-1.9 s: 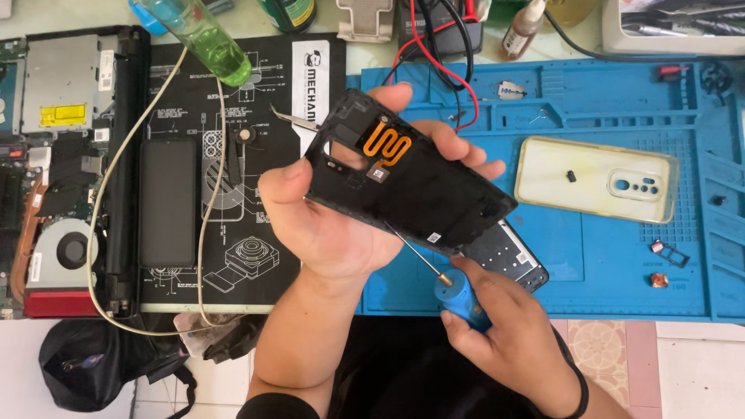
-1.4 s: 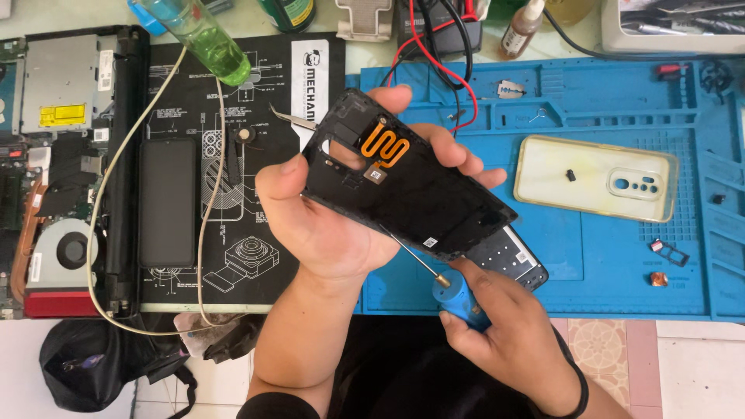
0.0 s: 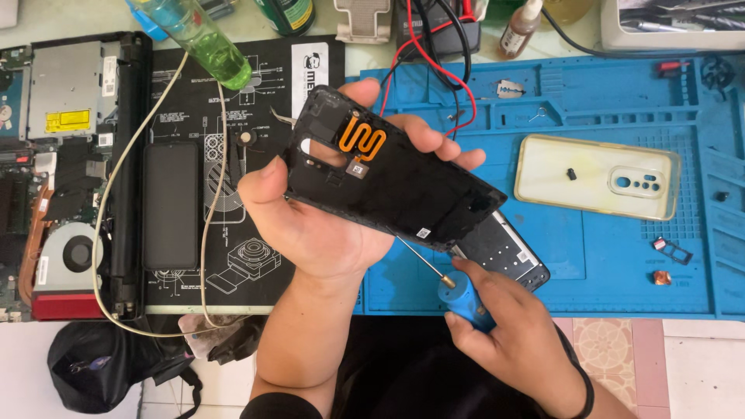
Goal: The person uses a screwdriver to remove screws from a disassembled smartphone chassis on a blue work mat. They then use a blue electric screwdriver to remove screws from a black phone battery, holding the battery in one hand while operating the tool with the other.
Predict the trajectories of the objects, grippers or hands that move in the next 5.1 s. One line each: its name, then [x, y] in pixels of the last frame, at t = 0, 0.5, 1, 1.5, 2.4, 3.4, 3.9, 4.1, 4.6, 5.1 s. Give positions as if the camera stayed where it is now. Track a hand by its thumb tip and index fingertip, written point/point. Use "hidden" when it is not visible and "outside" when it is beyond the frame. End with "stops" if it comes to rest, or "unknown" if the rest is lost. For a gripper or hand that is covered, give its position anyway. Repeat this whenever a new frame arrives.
black phone back cover with orange flex cable: [393, 171] [421, 179] [432, 181] [456, 197] [453, 203] [544, 218] [373, 106] [373, 112] [366, 118] [333, 117]
blue electric screwdriver: [458, 294] [438, 292] [441, 288] [450, 292] [475, 304] [645, 234] [550, 284] [532, 275] [510, 283] [486, 287]
left hand: [267, 162]/[364, 109] [292, 159]/[413, 124] [334, 173]/[422, 123] [377, 180]/[434, 139] [364, 183]/[414, 135] [484, 205]/[555, 245] [325, 120]/[439, 134] [324, 126]/[435, 137] [313, 132]/[423, 152] [287, 139]/[391, 152]
right hand: [449, 318]/[456, 264] [431, 321]/[438, 267] [433, 316]/[441, 267] [443, 323]/[451, 265] [469, 341]/[462, 278] [656, 299]/[636, 216] [540, 312]/[549, 252] [525, 302]/[534, 248] [503, 310]/[511, 257] [479, 312]/[488, 264]

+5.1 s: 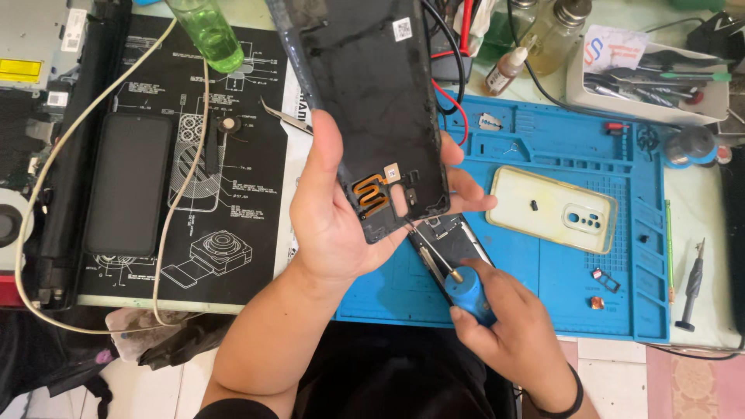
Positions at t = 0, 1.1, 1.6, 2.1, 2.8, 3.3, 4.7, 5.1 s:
black phone back cover with orange flex cable: [367, 105] [347, 109] [349, 111] [344, 111] [347, 110] [348, 107] [357, 101] [362, 99]
blue electric screwdriver: [464, 289] [433, 299] [433, 299] [428, 300] [415, 305] [422, 302] [399, 303] [421, 303]
left hand: [311, 119]/[421, 146] [292, 127]/[414, 158] [290, 128]/[410, 147] [282, 128]/[411, 152] [283, 127]/[414, 158] [288, 125]/[426, 154] [275, 138]/[430, 149] [309, 142]/[437, 141]
right hand: [455, 312]/[468, 268] [426, 323]/[437, 274] [422, 323]/[435, 281] [420, 326]/[432, 282] [405, 332]/[417, 285] [412, 328]/[423, 277] [388, 333]/[397, 280] [408, 330]/[426, 280]

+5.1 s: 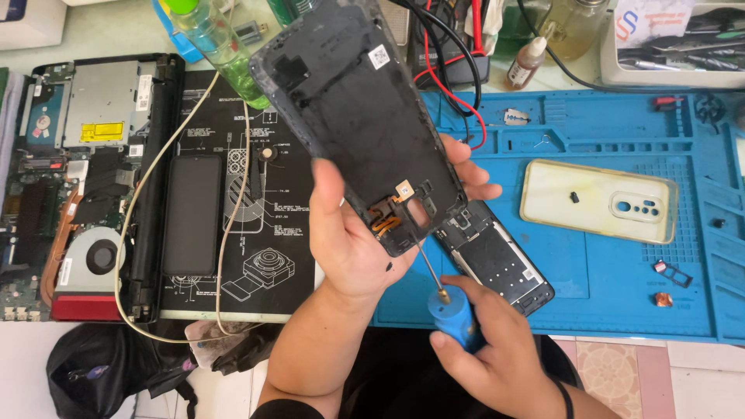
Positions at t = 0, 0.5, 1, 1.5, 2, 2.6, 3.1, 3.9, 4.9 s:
black phone back cover with orange flex cable: [357, 125] [423, 146] [438, 151] [447, 159] [460, 162] [476, 171] [456, 197] [415, 167] [396, 168]
blue electric screwdriver: [449, 308] [494, 303] [533, 285] [574, 268] [577, 275] [563, 266] [583, 274] [500, 349] [459, 348]
left hand: [317, 168]/[432, 153] [426, 220]/[494, 166] [445, 228]/[502, 168] [450, 231]/[508, 166] [463, 236]/[520, 178] [505, 259]/[452, 135] [527, 312]/[525, 210] [451, 230]/[474, 158] [421, 233]/[459, 152]
right hand: [439, 336]/[453, 285] [495, 345]/[462, 275] [564, 311]/[487, 270] [617, 298]/[526, 247] [629, 304]/[530, 260] [613, 293]/[517, 252] [638, 300]/[534, 264] [518, 385]/[472, 315] [468, 384]/[447, 306]

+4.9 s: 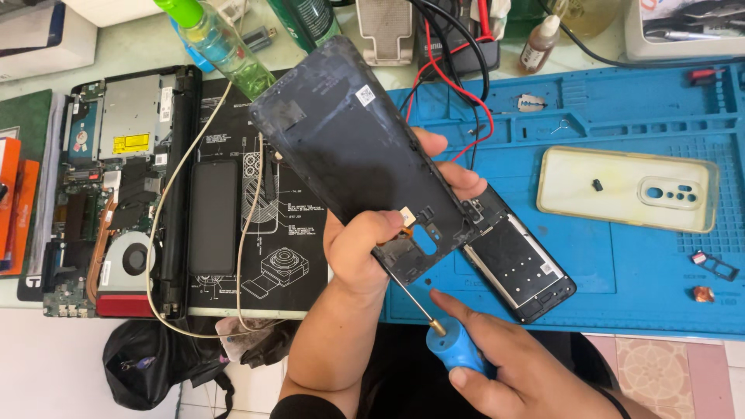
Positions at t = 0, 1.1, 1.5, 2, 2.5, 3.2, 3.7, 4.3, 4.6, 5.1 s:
black phone back cover with orange flex cable: [361, 158] [361, 163] [366, 165] [368, 164] [350, 153] [342, 158] [335, 161] [331, 160] [335, 159] [341, 163]
blue electric screwdriver: [448, 342] [443, 337] [439, 334] [438, 334] [449, 352] [464, 339] [452, 335] [451, 336] [461, 340] [444, 330]
left hand: [387, 223]/[428, 139] [290, 204]/[428, 163] [283, 211]/[419, 156] [284, 203]/[424, 163] [282, 179]/[400, 142] [309, 188]/[406, 157] [303, 188]/[393, 159] [298, 187]/[379, 148] [301, 189]/[387, 155] [308, 191]/[395, 164]
right hand: [455, 379]/[438, 299] [451, 376]/[434, 296] [447, 372]/[430, 291] [445, 371]/[427, 288] [455, 387]/[433, 308] [469, 375]/[459, 293] [451, 368]/[447, 290] [453, 370]/[447, 293] [461, 372]/[459, 292] [444, 363]/[444, 285]

